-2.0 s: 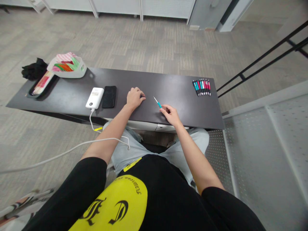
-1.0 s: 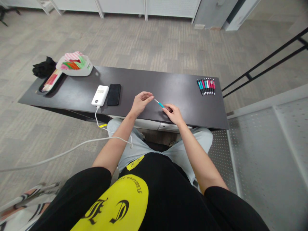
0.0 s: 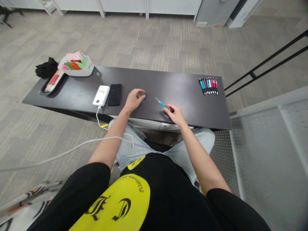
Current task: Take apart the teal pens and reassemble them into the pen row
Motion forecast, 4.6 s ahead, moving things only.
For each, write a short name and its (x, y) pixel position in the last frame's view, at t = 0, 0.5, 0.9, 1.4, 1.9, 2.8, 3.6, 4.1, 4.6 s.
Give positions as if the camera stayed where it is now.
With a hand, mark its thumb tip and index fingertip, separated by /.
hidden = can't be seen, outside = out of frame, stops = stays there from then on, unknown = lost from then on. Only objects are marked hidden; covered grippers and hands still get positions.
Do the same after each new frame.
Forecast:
black pen grip section: (145, 97) (146, 96) (146, 96) (148, 101) (147, 100) (149, 101) (153, 104) (155, 106) (156, 107)
left hand: (147, 98)/(146, 93) (151, 101)/(148, 96) (147, 91)/(143, 91) (146, 97)/(142, 99) (146, 97)/(141, 99) (148, 100)/(144, 100) (152, 102)/(147, 101) (155, 105)/(149, 104) (156, 107)/(151, 107)

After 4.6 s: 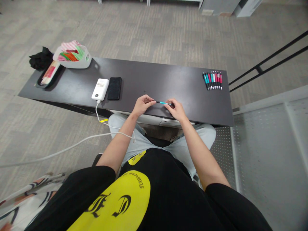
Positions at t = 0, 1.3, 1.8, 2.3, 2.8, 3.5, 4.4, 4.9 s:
small silver pen tip: (145, 91) (145, 91) (145, 91) (145, 91) (145, 91) (145, 91) (155, 96) (156, 99)
left hand: (157, 102)/(151, 101) (159, 103)/(153, 103) (159, 103)/(153, 103) (159, 104)/(156, 102) (158, 102)/(156, 108) (159, 103)/(158, 104) (157, 96)/(154, 98) (157, 99)/(155, 100)

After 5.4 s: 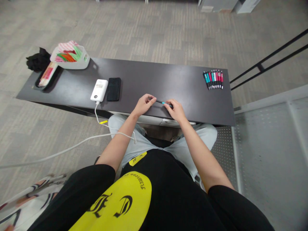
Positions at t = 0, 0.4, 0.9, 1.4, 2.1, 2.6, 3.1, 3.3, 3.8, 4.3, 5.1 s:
teal pen: (164, 103) (163, 104) (164, 104) (165, 105) (163, 105) (170, 97) (205, 77) (204, 77) (203, 78) stops
left hand: (157, 100)/(154, 100) (157, 101)/(155, 102) (158, 100)/(155, 102) (156, 102)/(155, 105) (157, 103)/(156, 105) (160, 107)/(160, 103) (158, 105)/(158, 98) (158, 105)/(158, 100) (159, 105)/(158, 104) (158, 104)/(158, 105) (160, 106)/(159, 110)
right hand: (163, 104)/(164, 106) (164, 104)/(164, 107) (163, 104)/(164, 107) (163, 105)/(163, 107) (160, 104)/(164, 108) (165, 99)/(166, 99) (203, 82)/(201, 80) (205, 82)/(202, 83) (206, 83)/(202, 82) (207, 82)/(204, 80) (166, 103)/(167, 102)

